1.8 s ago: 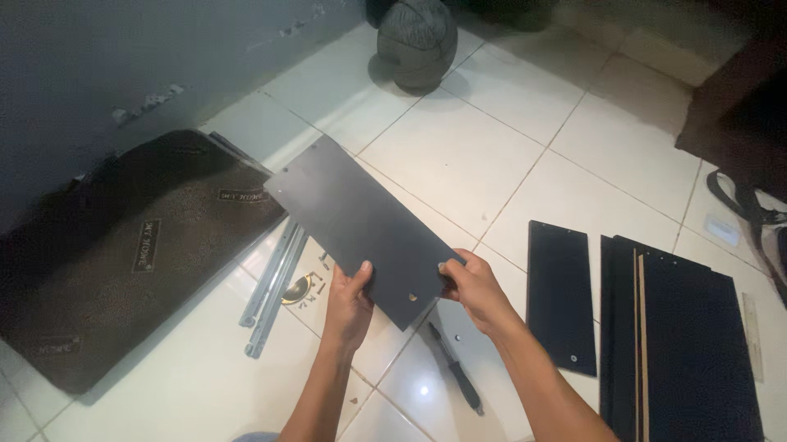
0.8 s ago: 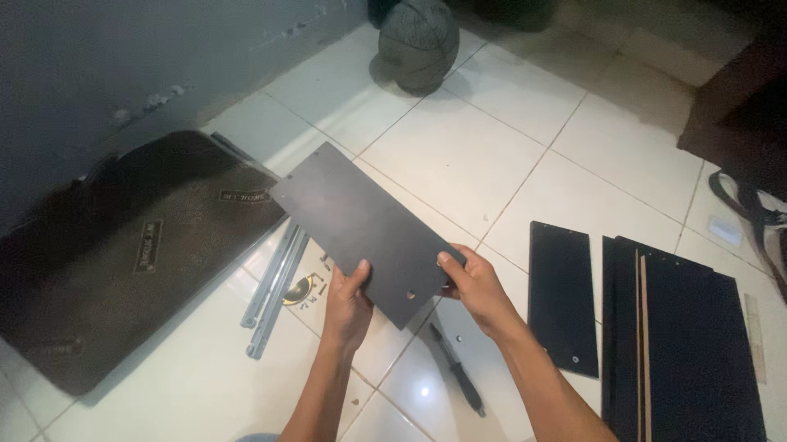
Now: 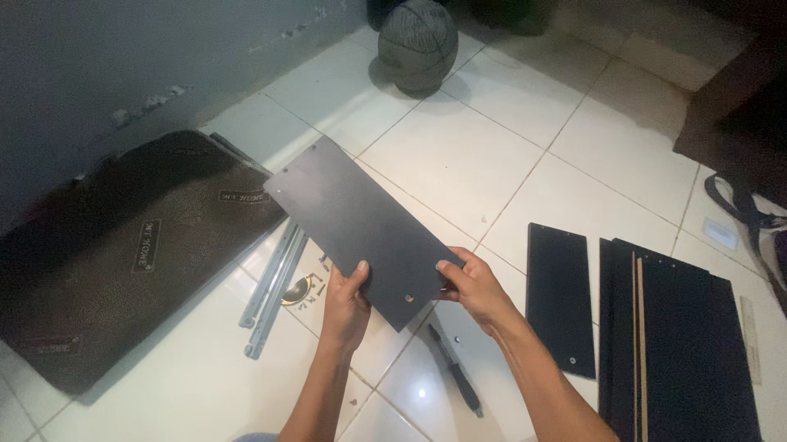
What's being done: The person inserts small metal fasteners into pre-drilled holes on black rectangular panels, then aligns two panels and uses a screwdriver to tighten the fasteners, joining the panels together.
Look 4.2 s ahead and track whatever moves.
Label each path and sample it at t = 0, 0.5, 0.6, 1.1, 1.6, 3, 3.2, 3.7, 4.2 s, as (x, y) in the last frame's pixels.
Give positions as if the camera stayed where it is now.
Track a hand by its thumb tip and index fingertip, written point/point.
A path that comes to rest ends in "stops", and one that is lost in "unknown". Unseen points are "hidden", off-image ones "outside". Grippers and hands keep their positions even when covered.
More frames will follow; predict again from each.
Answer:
round silver cam lock fastener: (456, 340) (456, 340) (456, 340) (456, 340) hidden (414, 287) hidden hidden hidden
small dark screw: hidden (448, 292) (449, 293) (474, 315) (495, 334) stops
right hand: (440, 263)/(436, 251) (441, 263)/(431, 253) (444, 259)/(432, 253) (444, 269)/(438, 253) (455, 343)/(454, 327) (414, 294)/(413, 284) (416, 289)/(412, 285) (419, 284)/(446, 268) (417, 286)/(415, 279)

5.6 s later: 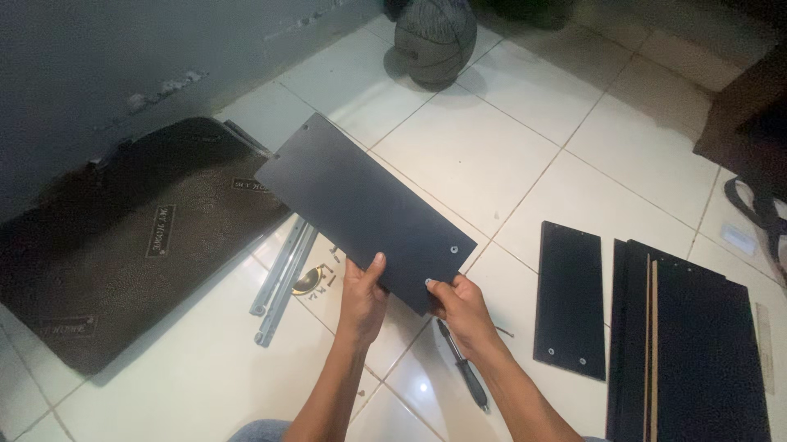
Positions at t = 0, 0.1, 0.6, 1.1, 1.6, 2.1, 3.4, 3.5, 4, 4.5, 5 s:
black panel with pre-drilled holes: (365, 214) (365, 214) (360, 207) (359, 205) (361, 205) (361, 210) (410, 236) (413, 244) (432, 264) (461, 276) (504, 288)
round silver cam lock fastener: (454, 249) (454, 248) (453, 245) (454, 243) (458, 248) (456, 248) (513, 258) (516, 259) (545, 273) (571, 285) (594, 296)
round silver cam lock fastener: (428, 282) (428, 281) (429, 282) (430, 282) (432, 282) hidden (493, 296) (498, 301) (521, 314) (543, 336) (583, 331)
left hand: (380, 254)/(369, 234) (380, 255)/(369, 230) (376, 254)/(369, 228) (377, 253)/(367, 225) (384, 255)/(372, 227) (381, 257)/(368, 230) (393, 262)/(415, 260) (397, 265)/(422, 267) (429, 293)/(435, 297) (457, 308)/(456, 313) (502, 311)/(504, 328)
right hand: (431, 280)/(426, 281) (431, 281)/(426, 279) (431, 279)/(426, 280) (428, 277)/(423, 273) (434, 281)/(427, 280) (433, 281)/(428, 280) (524, 256)/(508, 251) (532, 259)/(508, 252) (536, 271)/(521, 271) (561, 293)/(545, 294) (649, 325)/(615, 329)

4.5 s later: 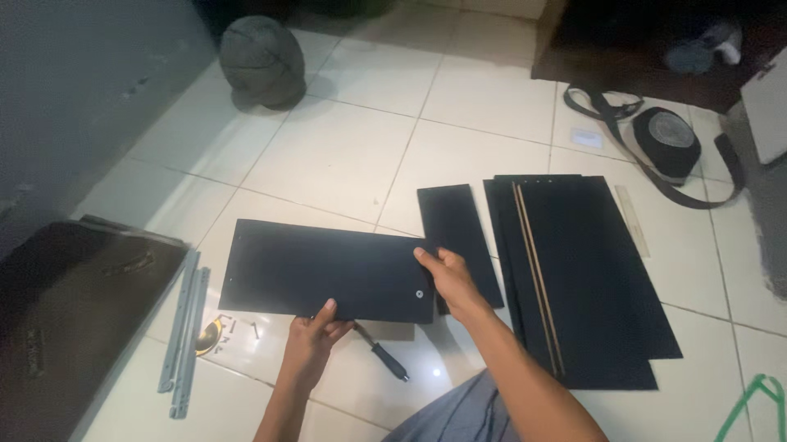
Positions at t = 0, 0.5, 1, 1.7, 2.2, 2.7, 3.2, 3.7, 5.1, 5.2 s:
black panel with pre-drilled holes: (330, 271) (375, 265) (416, 273) (430, 273) (390, 269) (336, 278) (280, 310) (254, 309) (254, 310) (264, 310)
long black grooved panel: (592, 264) (592, 264) (592, 264) (589, 272) (563, 232) (485, 223) (444, 246) (426, 247) (423, 237) (426, 236)
round silver cam lock fastener: (424, 240) (453, 240) (493, 258) (505, 264) (469, 259) (412, 311) (343, 374) (334, 352) (318, 358) (323, 365)
round silver cam lock fastener: (419, 293) (455, 274) (493, 290) (507, 295) (468, 292) (406, 341) (302, 398) (302, 385) (293, 388) (298, 393)
left hand: (330, 301)/(343, 305) (377, 287)/(391, 299) (420, 293)/(418, 318) (437, 291)/(437, 309) (392, 292)/(399, 299) (320, 295)/(334, 288) (228, 305)/(266, 305) (200, 320)/(247, 294) (207, 319)/(240, 303) (217, 316)/(254, 298)
right hand: (419, 250)/(414, 256) (517, 244)/(498, 259) (525, 294)/(584, 278) (536, 287)/(590, 273) (573, 232)/(540, 240) (518, 233)/(502, 232) (472, 236)/(467, 246) (451, 234)/(440, 242) (446, 221)/(434, 223) (451, 218)/(436, 225)

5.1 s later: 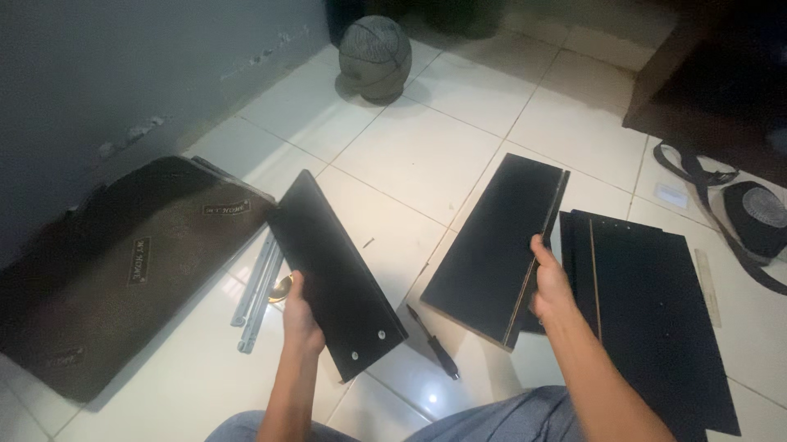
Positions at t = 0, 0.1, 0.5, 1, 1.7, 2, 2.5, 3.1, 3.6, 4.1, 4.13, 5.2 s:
black panel with pre-drilled holes: (334, 275) (344, 277) (364, 282) (388, 294) (374, 282) (349, 247) (352, 231) (324, 237) (234, 236) (245, 235) (242, 236) (157, 258)
long black grooved panel: (502, 248) (503, 248) (520, 223) (467, 219) (468, 219) (440, 245) (438, 253) (435, 249) (473, 237) (461, 231) (460, 230) (374, 200)
round silver cam lock fastener: (381, 334) (385, 342) (375, 366) (393, 365) hidden hidden hidden hidden hidden hidden hidden hidden
round silver cam lock fastener: (354, 355) (358, 361) (362, 374) (362, 378) hidden hidden hidden hidden hidden hidden hidden hidden
left hand: (296, 271)/(322, 265) (306, 271)/(336, 264) (339, 269)/(370, 275) (365, 276)/(363, 252) (343, 274)/(372, 276) (320, 260)/(351, 274) (310, 257)/(342, 312) (351, 272)/(360, 260) (278, 267)/(279, 255) (292, 267)/(296, 265) (291, 266)/(294, 265) (228, 264)/(227, 260)
right hand: (533, 237)/(516, 238) (537, 236)/(517, 240) (533, 237)/(531, 219) (474, 239)/(471, 220) (473, 247)/(481, 219) (460, 261)/(464, 259) (465, 249)/(459, 246) (462, 246)/(453, 240) (511, 234)/(506, 215) (497, 234)/(502, 216) (496, 234)/(503, 217) (401, 250)/(390, 240)

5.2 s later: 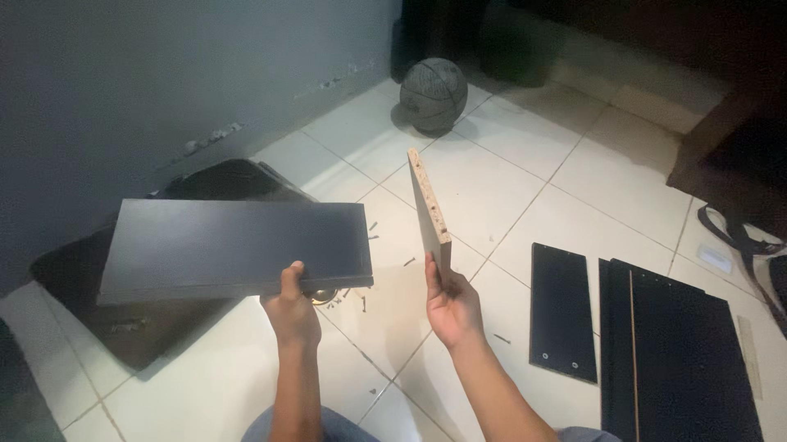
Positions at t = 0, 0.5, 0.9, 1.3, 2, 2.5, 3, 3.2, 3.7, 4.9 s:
black panel with pre-drilled holes: (240, 248) (230, 239) (254, 198) (334, 178) (382, 145) (391, 146) (399, 138) (435, 71) (661, 65) (526, 164)
long black grooved panel: (429, 221) (434, 217) (425, 225) (429, 243) (435, 293) (442, 300) (445, 299) (452, 304) (448, 298) (459, 286)
round silver cam lock fastener: hidden hidden hidden hidden hidden hidden hidden hidden outside (566, 87)
round silver cam lock fastener: hidden hidden hidden hidden hidden hidden hidden hidden outside (609, 106)
left hand: (298, 261)/(296, 258) (291, 254)/(288, 248) (293, 216)/(312, 205) (366, 178)/(383, 168) (426, 165)/(438, 183) (438, 168)/(450, 172) (435, 172)/(446, 193) (407, 176)/(466, 175) (432, 184)/(460, 177) (405, 185)/(426, 174)
right hand: (449, 271)/(439, 260) (443, 273)/(430, 258) (438, 280)/(424, 267) (440, 291)/(426, 279) (450, 306)/(469, 300) (500, 190)/(510, 138) (516, 194)/(515, 161) (517, 192)/(533, 164) (570, 185)/(547, 166) (535, 212)/(511, 209)

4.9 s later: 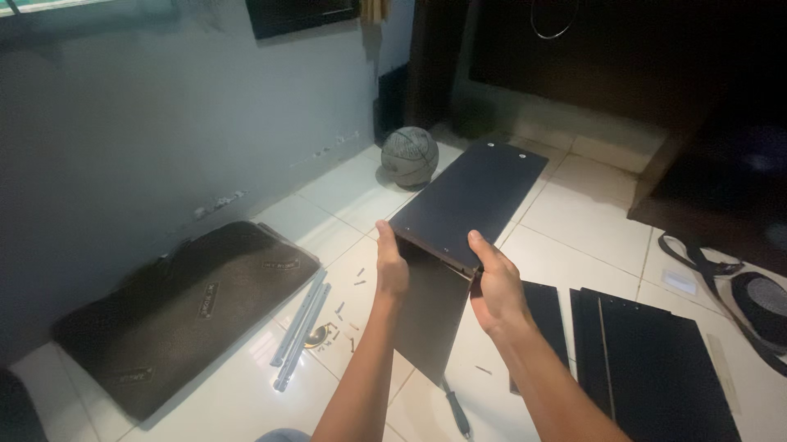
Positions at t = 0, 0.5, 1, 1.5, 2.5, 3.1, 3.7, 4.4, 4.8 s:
black panel with pre-drilled holes: (471, 203) (476, 205) (476, 208) (487, 205) (484, 206) stops
round silver cam lock fastener: (491, 145) (497, 152) (496, 161) (513, 151) (505, 153) stops
round silver cam lock fastener: (523, 156) (529, 164) (527, 174) (543, 164) (535, 163) (526, 165) (530, 163) (529, 160) (532, 167)
small dark screw: (483, 370) (483, 370) (483, 370) (483, 370) (483, 370) (483, 370) (485, 367) (479, 326) (466, 243)
left hand: (378, 225)/(398, 217) (385, 224)/(402, 213) (385, 229)/(402, 222) (385, 224)/(405, 223) (408, 216)/(418, 231) (405, 220)/(415, 226) (408, 218)/(420, 223) (406, 218)/(417, 231) (402, 218)/(415, 233)
right hand: (477, 238)/(466, 239) (481, 239)/(469, 241) (486, 239)/(471, 243) (488, 239)/(478, 242) (484, 241)/(468, 238) (487, 319)/(484, 330) (491, 376)/(492, 379) (550, 249)/(551, 239) (480, 240)/(475, 235)

